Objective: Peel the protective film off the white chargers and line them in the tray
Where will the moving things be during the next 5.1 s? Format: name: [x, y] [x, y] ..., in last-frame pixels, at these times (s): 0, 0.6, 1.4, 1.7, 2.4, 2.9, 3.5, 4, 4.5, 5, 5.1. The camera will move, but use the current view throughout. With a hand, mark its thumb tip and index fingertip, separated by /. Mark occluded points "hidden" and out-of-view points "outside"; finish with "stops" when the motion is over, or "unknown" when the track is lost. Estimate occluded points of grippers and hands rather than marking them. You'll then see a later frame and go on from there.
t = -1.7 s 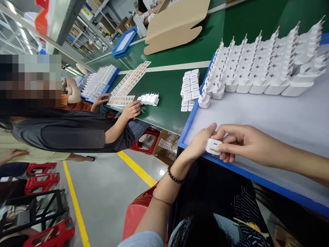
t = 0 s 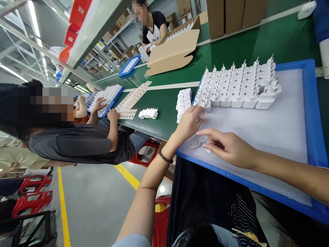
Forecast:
white charger: hidden hidden hidden hidden [156, 112] [158, 114] [186, 135] [197, 146] stops
small white charger faceplate: [208, 149] [208, 149] [208, 149] [208, 149] [213, 147] [208, 138] [203, 136] [197, 141] [196, 143] stops
left hand: [201, 118]/[205, 112] [193, 117]/[190, 106] [202, 120]/[195, 101] [204, 116]/[210, 110] [155, 111]/[155, 110] [156, 118]/[160, 111] [185, 136]/[188, 131] [200, 151]/[203, 142] [202, 155]/[204, 143] stops
right hand: [204, 145]/[196, 138] [205, 145]/[196, 142] [213, 134]/[210, 136] [214, 134]/[212, 137] [213, 151]/[209, 149] [203, 142]/[210, 142] [202, 136]/[208, 142] [204, 143]/[201, 139] [202, 145]/[200, 143] stops

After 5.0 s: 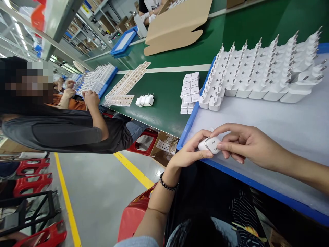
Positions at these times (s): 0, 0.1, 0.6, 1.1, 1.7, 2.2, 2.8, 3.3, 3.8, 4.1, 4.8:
white charger: [208, 145] [208, 145] [208, 145] [209, 147] [209, 148] [211, 151] [215, 156] [218, 159] [217, 154] [215, 155] [215, 158]
small white charger faceplate: [214, 145] [214, 145] [214, 145] [214, 147] [214, 148] [214, 153] [218, 158] [223, 161] [222, 154] [220, 155] [220, 159]
left hand: [216, 156]/[214, 141] [216, 156]/[214, 141] [217, 157]/[215, 141] [218, 159]/[216, 141] [219, 162]/[216, 144] [219, 169]/[214, 149] [221, 172]/[215, 153] [228, 175]/[221, 156] [228, 167]/[217, 151] [224, 167]/[216, 152] [219, 169]/[217, 153]
right hand: [213, 145]/[210, 141] [213, 145]/[209, 142] [213, 145]/[209, 141] [212, 147]/[211, 143] [213, 149]/[212, 143] [212, 153]/[211, 149] [214, 151]/[211, 154] [215, 160]/[223, 158] [212, 152]/[217, 153] [214, 157]/[216, 154] [215, 159]/[214, 156]

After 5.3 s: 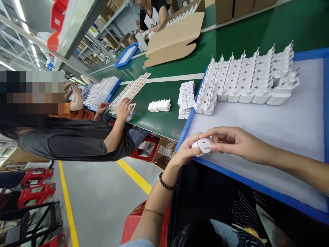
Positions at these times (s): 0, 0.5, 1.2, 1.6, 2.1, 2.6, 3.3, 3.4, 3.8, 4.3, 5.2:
white charger: [202, 146] [209, 110] [222, 101] stops
white charger: hidden hidden hidden hidden [166, 104] [171, 106] [200, 135] [202, 136] [202, 142] [203, 142] [205, 143]
small white charger faceplate: [207, 135] [207, 135] [207, 135] [207, 135] [209, 136] [210, 137] [217, 124] [214, 127] [207, 139] stops
left hand: [203, 150]/[208, 144] [211, 117]/[209, 104] [216, 99]/[225, 91] [185, 97]/[187, 84] [160, 106]/[165, 100] [167, 110]/[175, 102] [203, 141]/[204, 135] [204, 142]/[206, 138] [209, 150]/[210, 141] [209, 150]/[211, 139] [212, 150]/[213, 139]
right hand: [206, 145]/[199, 141] [217, 131]/[210, 128] [213, 136]/[206, 138] [212, 139]/[205, 129] [213, 140]/[209, 138] [211, 137]/[211, 140] [213, 127]/[212, 126] [213, 129]/[208, 129] [208, 142]/[198, 138] stops

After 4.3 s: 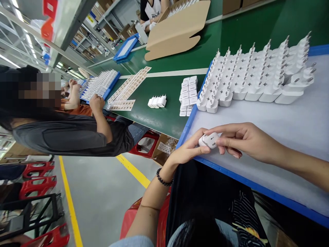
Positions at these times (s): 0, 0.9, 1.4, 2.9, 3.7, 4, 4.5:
white charger: [206, 141] [207, 142] [207, 142] [207, 146] [218, 152] [218, 152] [216, 147]
small white charger faceplate: [212, 140] [213, 141] [213, 141] [210, 146] [221, 153] [221, 152] [218, 148]
left hand: [213, 150]/[214, 139] [216, 150]/[216, 138] [216, 151]/[216, 137] [223, 161]/[214, 146] [226, 159]/[230, 156] [226, 159]/[228, 153] [230, 160]/[231, 151]
right hand: [212, 142]/[201, 135] [212, 142]/[201, 134] [212, 141]/[202, 134] [208, 147]/[205, 135] [212, 151]/[223, 154] [210, 152]/[219, 152] [216, 157]/[215, 150]

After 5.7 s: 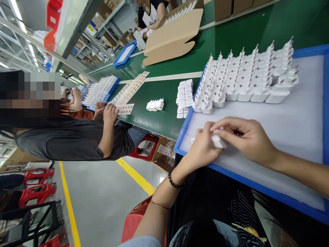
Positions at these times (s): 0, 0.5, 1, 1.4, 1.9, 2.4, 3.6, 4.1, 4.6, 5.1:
white charger: [218, 141] [221, 110] [220, 110] [218, 110] stops
white charger: hidden hidden hidden hidden hidden hidden [192, 132] [203, 139] [205, 142] [205, 142]
small white charger faceplate: [196, 140] [196, 140] [196, 140] [196, 140] [196, 140] hidden [215, 123] [215, 133] [208, 140] [208, 140]
left hand: [224, 145]/[223, 133] [226, 116]/[220, 105] [220, 114]/[215, 110] [218, 110]/[225, 104] [212, 110]/[217, 103] [151, 105]/[156, 100] [197, 136]/[191, 129] [213, 145]/[206, 133] [218, 153]/[211, 136] [216, 153]/[211, 137]
right hand: [215, 130]/[212, 133] [236, 104]/[235, 106] [233, 104]/[236, 108] [234, 104]/[237, 108] [231, 107]/[231, 109] [201, 149]/[192, 147] [212, 124]/[215, 118] [213, 134]/[219, 132] [210, 136]/[218, 140] [208, 137]/[220, 140]

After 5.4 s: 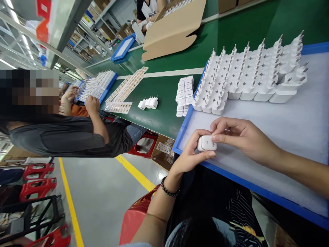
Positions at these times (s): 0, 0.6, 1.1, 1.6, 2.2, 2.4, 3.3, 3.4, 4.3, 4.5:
small white charger faceplate: [209, 142] [208, 142] [208, 144] [209, 144] [210, 145] [211, 145] [210, 146] [211, 147] [208, 150] [208, 150]
left hand: [217, 156]/[211, 138] [218, 157]/[211, 138] [220, 158]/[206, 134] [220, 159]/[207, 138] [222, 158]/[207, 137] [222, 158]/[207, 138] [218, 159]/[206, 143] [219, 160]/[206, 143] [208, 161]/[199, 142] [210, 162]/[199, 144]
right hand: [207, 140]/[219, 142] [205, 140]/[217, 143] [206, 141]/[219, 145] [205, 141]/[221, 146] [205, 142]/[223, 146] [205, 141]/[223, 146] [207, 142]/[223, 146] [206, 142]/[223, 147] [208, 146]/[222, 153] [208, 145]/[222, 152]

